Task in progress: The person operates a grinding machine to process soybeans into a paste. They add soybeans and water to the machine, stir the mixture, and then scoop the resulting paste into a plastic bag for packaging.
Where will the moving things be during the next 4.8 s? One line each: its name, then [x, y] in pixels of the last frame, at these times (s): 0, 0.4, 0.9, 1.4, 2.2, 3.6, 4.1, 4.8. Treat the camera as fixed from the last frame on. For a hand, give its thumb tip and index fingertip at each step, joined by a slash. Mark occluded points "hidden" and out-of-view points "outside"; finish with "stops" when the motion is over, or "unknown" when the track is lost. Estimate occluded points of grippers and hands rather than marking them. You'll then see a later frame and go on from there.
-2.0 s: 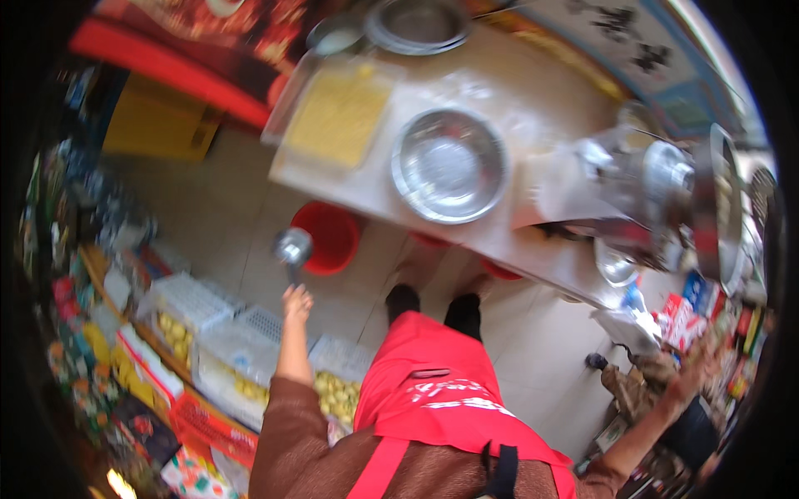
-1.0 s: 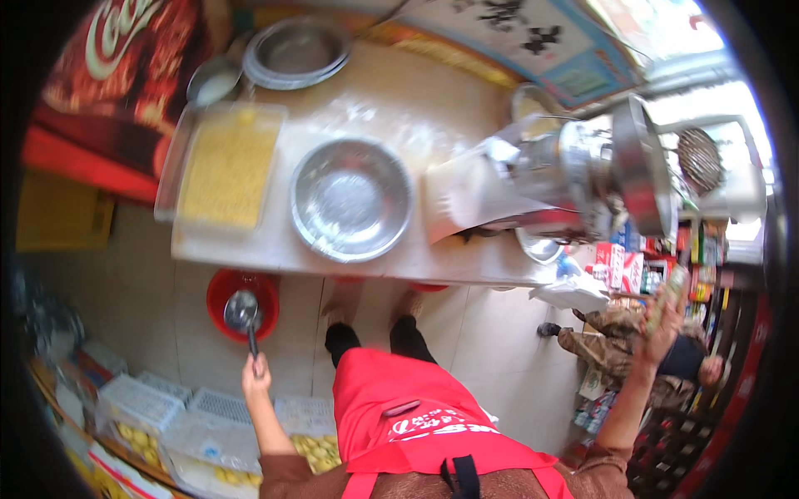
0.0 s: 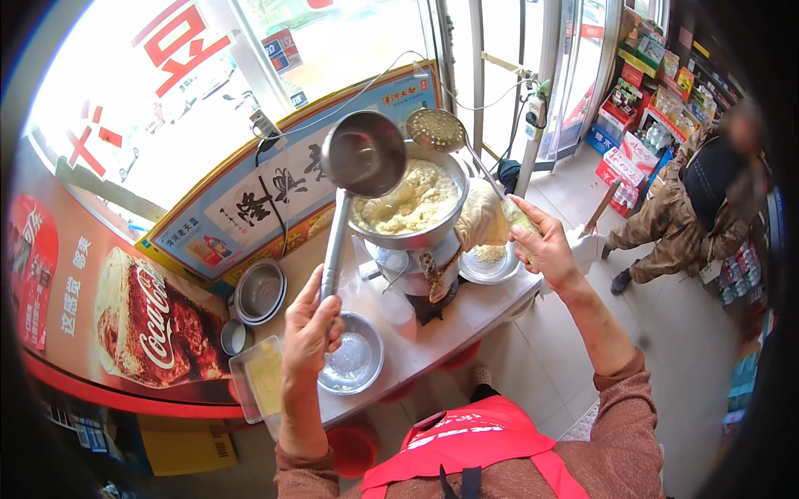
steel water ladle: [353, 181] [355, 141] [327, 155] [332, 157] [335, 148] [323, 158] [331, 150] [323, 159]
slotted metal skimmer with pale handle: [476, 158] [481, 162] [405, 182] [465, 165] [441, 185] [432, 200] [419, 197] [449, 185]
left hand: [335, 298]/[323, 266] [346, 246]/[327, 216] [323, 270]/[299, 237] [329, 276]/[306, 243] [332, 273]/[308, 240] [321, 284]/[299, 252] [327, 281]/[305, 247] [325, 289]/[303, 255]
right hand: [513, 229]/[509, 198] [519, 231]/[512, 201] [452, 216]/[436, 191] [554, 200]/[526, 174] [509, 230]/[492, 206] [501, 206]/[474, 202] [472, 224]/[452, 205] [519, 221]/[497, 193]

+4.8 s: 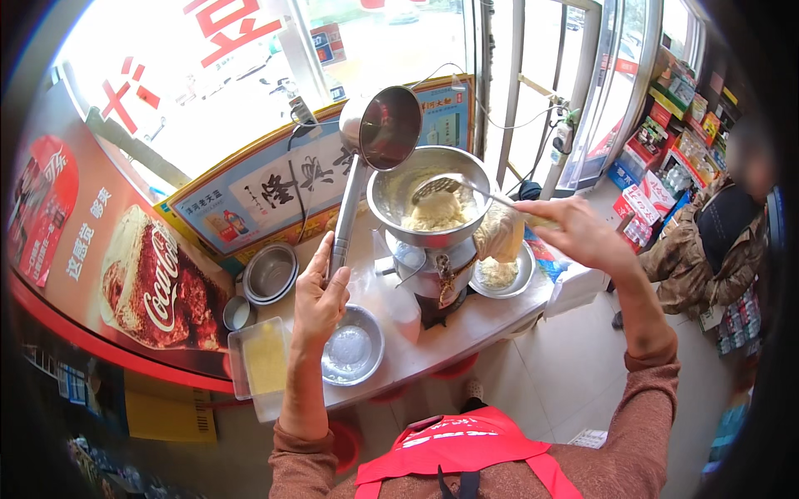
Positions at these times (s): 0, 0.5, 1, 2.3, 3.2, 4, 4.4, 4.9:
slotted metal skimmer with pale handle: [477, 190] [457, 193] [461, 199] [473, 188] [474, 201] [467, 180] [458, 169] [454, 156]
left hand: [347, 269]/[330, 235] [351, 262]/[334, 230] [355, 263]/[339, 231] [365, 273]/[337, 246] [359, 260]/[342, 234] [351, 255]/[335, 232] [356, 249]/[341, 226] [360, 252]/[343, 227]
right hand: [537, 232]/[519, 203] [504, 229]/[492, 206] [508, 217]/[490, 203] [533, 179]/[515, 178] [535, 212]/[517, 201] [537, 209]/[516, 190] [514, 213]/[498, 189] [515, 198]/[498, 178]

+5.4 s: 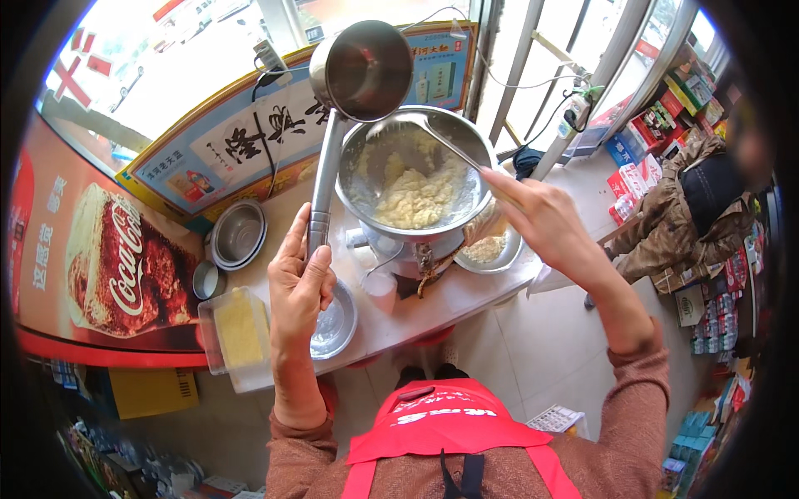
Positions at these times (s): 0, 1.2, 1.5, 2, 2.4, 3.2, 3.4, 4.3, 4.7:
steel water ladle: [345, 106] [339, 106] [338, 104] [334, 106] [337, 108] [257, 170] [206, 275] [227, 348] [231, 322]
slotted metal skimmer with pale handle: [447, 143] [490, 177] [475, 172] [460, 174] [473, 184] [427, 154] [449, 173] [456, 186] [451, 187]
left hand: [328, 250]/[309, 210] [320, 248]/[300, 210] [317, 249]/[299, 212] [314, 254]/[293, 216] [309, 262]/[289, 224] [255, 285]/[255, 257] [234, 334]/[232, 320] [276, 361]/[258, 353] [326, 371]/[320, 360]
right hand: [509, 211]/[492, 177] [574, 202]/[548, 188] [567, 204]/[546, 186] [549, 212]/[526, 184] [551, 190]/[530, 185] [500, 202]/[481, 178] [539, 217]/[519, 190] [512, 250]/[503, 217] [524, 232]/[506, 206]

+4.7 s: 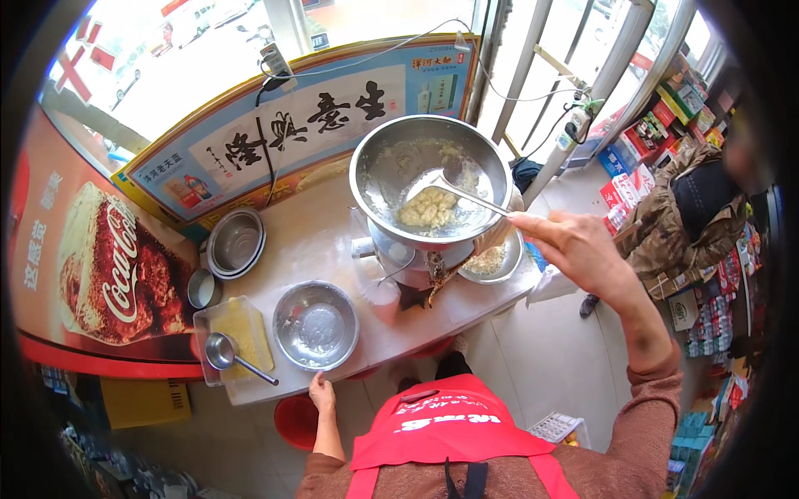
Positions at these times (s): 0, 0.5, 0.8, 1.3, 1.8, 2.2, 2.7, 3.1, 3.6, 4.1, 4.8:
slotted metal skimmer with pale handle: [468, 196] [471, 184] [488, 204] [514, 177] [427, 190] [459, 150] [481, 164] [508, 184] [467, 192] [467, 191] [459, 189]
left hand: [326, 383]/[320, 372] [356, 396]/[354, 391] [355, 391]/[352, 385] [357, 392]/[354, 387] [359, 390]/[357, 385] [360, 390]/[358, 385] [363, 383]/[361, 377] [359, 389]/[357, 384] [367, 385]/[365, 380] [373, 385]/[371, 380] [365, 383]/[363, 378]
right hand: [538, 239]/[521, 215] [559, 215]/[536, 192] [578, 218]/[555, 200] [600, 173]/[576, 165] [523, 186]/[497, 177] [536, 194]/[519, 166] [548, 210]/[531, 186] [614, 213]/[590, 194] [568, 201]/[545, 184] [562, 184]/[536, 173] [549, 205]/[522, 184]

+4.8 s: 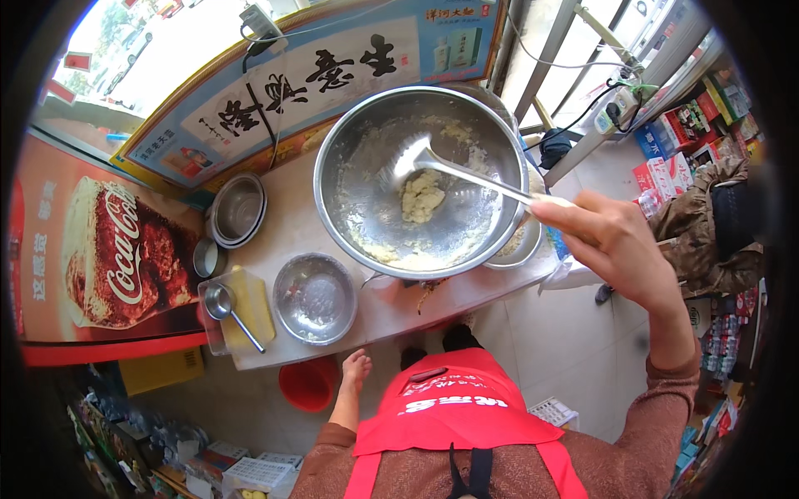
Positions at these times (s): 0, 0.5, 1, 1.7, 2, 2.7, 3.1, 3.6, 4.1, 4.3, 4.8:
slotted metal skimmer with pale handle: [468, 175] [468, 219] [500, 212] [455, 190] [439, 218] [334, 318] [349, 316] [334, 307] stops
left hand: [363, 357]/[362, 350] [364, 360]/[363, 353] [369, 359]/[368, 352] [358, 361]/[358, 354] [353, 369]/[353, 362] [353, 359]/[352, 350] [273, 354]/[259, 350] [272, 340]/[267, 345] [355, 392]/[353, 392] [364, 393]/[361, 385] [363, 391]/[358, 384]
right hand: [572, 234]/[540, 203] [591, 246]/[560, 233] [648, 258]/[609, 225] [629, 264]/[607, 229] [586, 263]/[573, 224] [351, 320]/[350, 327] [388, 329]/[394, 331] [576, 246]/[568, 248] [629, 130]/[645, 132] [620, 104]/[647, 113] [616, 98]/[640, 103]

